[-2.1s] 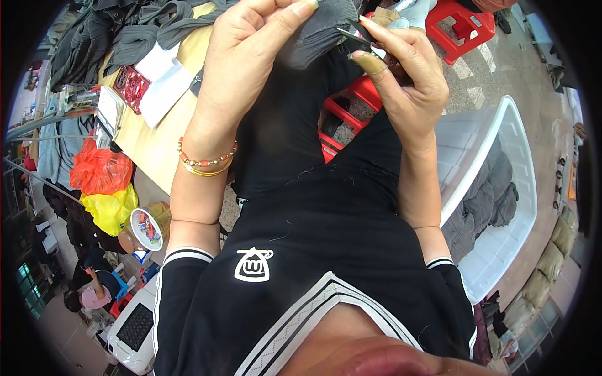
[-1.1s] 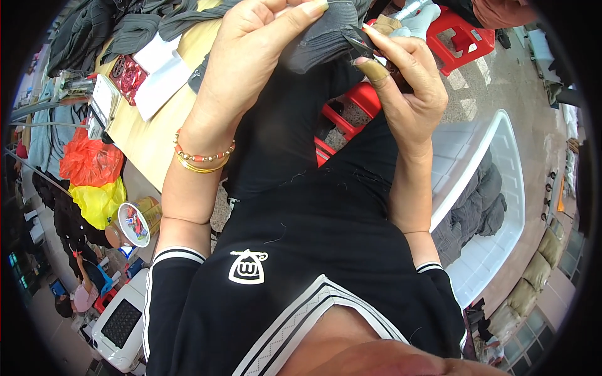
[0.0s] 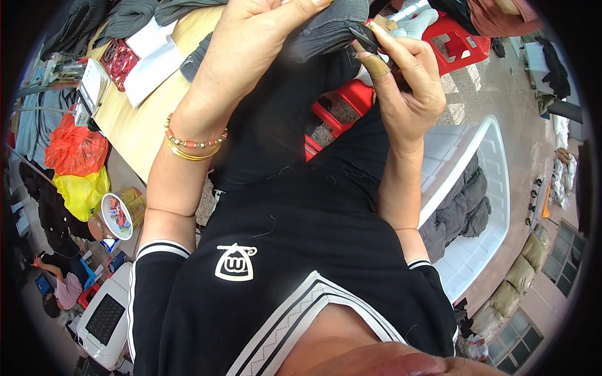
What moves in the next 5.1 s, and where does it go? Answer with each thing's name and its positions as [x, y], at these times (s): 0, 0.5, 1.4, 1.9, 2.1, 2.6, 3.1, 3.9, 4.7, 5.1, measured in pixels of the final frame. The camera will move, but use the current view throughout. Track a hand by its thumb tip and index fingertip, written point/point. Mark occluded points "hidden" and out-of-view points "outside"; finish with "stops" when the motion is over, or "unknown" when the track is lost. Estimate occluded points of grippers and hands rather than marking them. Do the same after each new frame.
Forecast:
grey ribbed leggings: [326, 28] [325, 27] [328, 24] [329, 23] [328, 23] [327, 23] [327, 27] [334, 27] [293, 56] [340, 55]
black thread snips: [373, 43] [371, 46] [374, 45] [376, 44] [374, 43] [375, 44] [377, 44] [435, 52] [383, 47] [405, 61]
left hand: outside/[332, 4] outside outside outside outside outside outside [259, 29]/[266, 17] [236, 52]/[230, 45] [313, 64]/[311, 46]
right hand: [355, 59]/[373, 28] [351, 60]/[370, 27] [352, 59]/[372, 28] [354, 56]/[374, 26] [351, 54]/[371, 23] [352, 56]/[372, 25] [357, 50]/[373, 25] [412, 47]/[401, 35] [355, 27]/[355, 46] [376, 40]/[372, 50]

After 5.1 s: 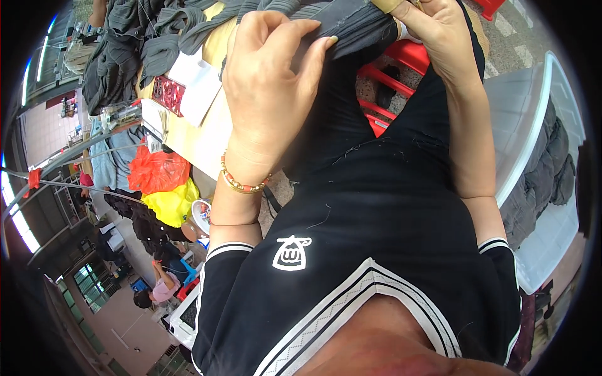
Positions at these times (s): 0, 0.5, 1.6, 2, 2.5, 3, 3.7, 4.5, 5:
grey ribbed leggings: [346, 24] [352, 26] [334, 43] [332, 45] [330, 45] [347, 35] [345, 30] [328, 2] [311, 25]
black thread snips: [417, 4] [425, 15] [372, 32] [375, 38] [372, 41] [392, 46] [379, 46] [389, 43] [396, 38]
left hand: [323, 44]/[311, 29] [325, 43]/[320, 34] [316, 19]/[305, 16] [312, 19]/[301, 16] [305, 17]/[299, 19] [330, 47]/[325, 33] [326, 31]/[318, 27] [312, 34]/[306, 29] [240, 68]/[229, 56]
right hand: outside/[378, 6] outside/[383, 6] [353, 37]/[352, 9] [368, 50]/[367, 28] [360, 51]/[355, 26] [376, 55]/[368, 29] [365, 58]/[359, 35] [368, 51]/[364, 31] [383, 49]/[382, 28]

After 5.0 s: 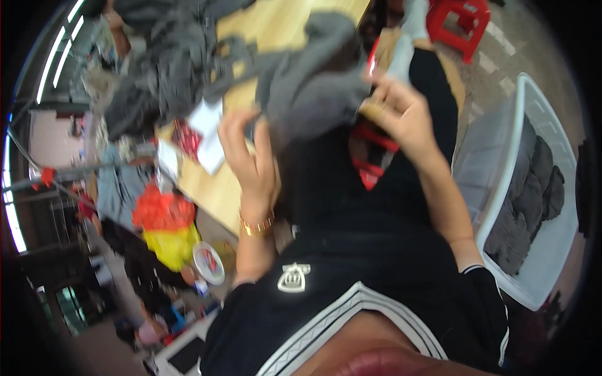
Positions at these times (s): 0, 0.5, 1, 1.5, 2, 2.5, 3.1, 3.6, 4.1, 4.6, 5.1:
grey ribbed leggings: [315, 94] [302, 119] [308, 115] [303, 117] [301, 119] [298, 120] [325, 109] [315, 100] [312, 104] stops
black thread snips: [378, 102] [470, 38] [346, 120] [334, 121] [333, 120] [333, 112] [427, 73] [372, 90] [360, 101] stops
left hand: [261, 125]/[252, 114] [271, 134]/[262, 121] [280, 125]/[271, 115] [279, 122]/[272, 119] [283, 121]/[273, 116] [267, 124]/[268, 113] [269, 126]/[275, 120] [281, 106]/[279, 98] [280, 104]/[279, 100] [273, 106]/[271, 97] [275, 105]/[272, 95]
right hand: [368, 112]/[368, 94] [442, 38]/[447, 21] [339, 132]/[330, 109] [334, 131]/[323, 110] [333, 130]/[323, 113] [331, 123]/[324, 108] [410, 90]/[414, 78] [363, 103]/[358, 81] [352, 113]/[346, 91] stops

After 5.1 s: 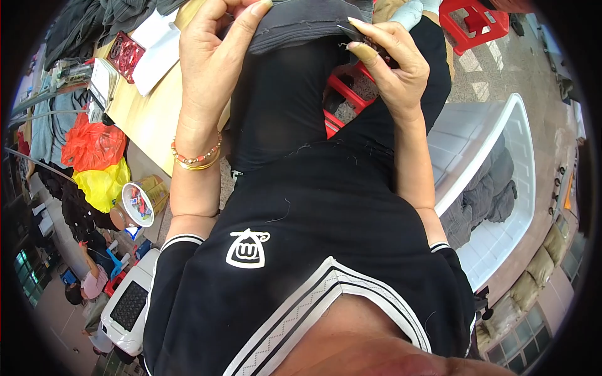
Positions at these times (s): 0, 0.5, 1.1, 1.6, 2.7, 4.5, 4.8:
grey ribbed leggings: [303, 21] [293, 23] [291, 25] [291, 25] [348, 24] [266, 48] [292, 31]
black thread snips: [364, 39] [347, 36] [344, 35] [343, 33] [498, 49] [351, 43] [460, 26]
left hand: [253, 12]/outside [264, 6]/[264, 4] [265, 7]/[265, 5] [252, 14]/[256, 12] [257, 35]/[262, 24] [217, 78]/[223, 67] [197, 76]/[205, 67]
right hand: [349, 47]/[353, 22] [334, 48]/[332, 20] [332, 48]/[330, 21] [330, 47]/[330, 22] [482, 45]/[482, 36] [325, 43]/[326, 18] [429, 21]/[434, 3]

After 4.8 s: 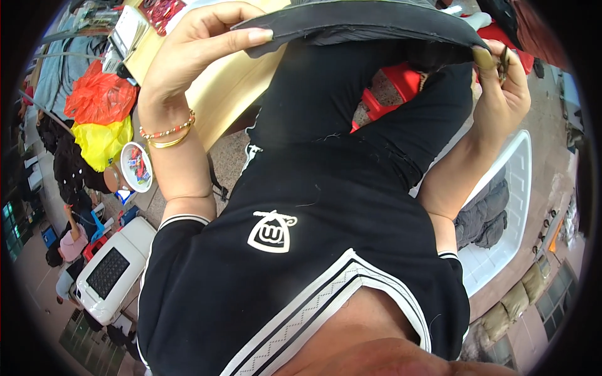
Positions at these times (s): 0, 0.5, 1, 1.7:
grey ribbed leggings: [362, 23] [369, 12] [344, 8] [344, 6]
black thread snips: [503, 64] [464, 33] [375, 40] [368, 35]
left hand: [251, 37]/[259, 31] outside [276, 2]/outside [291, 6]/outside
right hand: [479, 52]/[486, 38] [450, 30]/[459, 11] [363, 55]/[367, 17] [358, 50]/[359, 14]

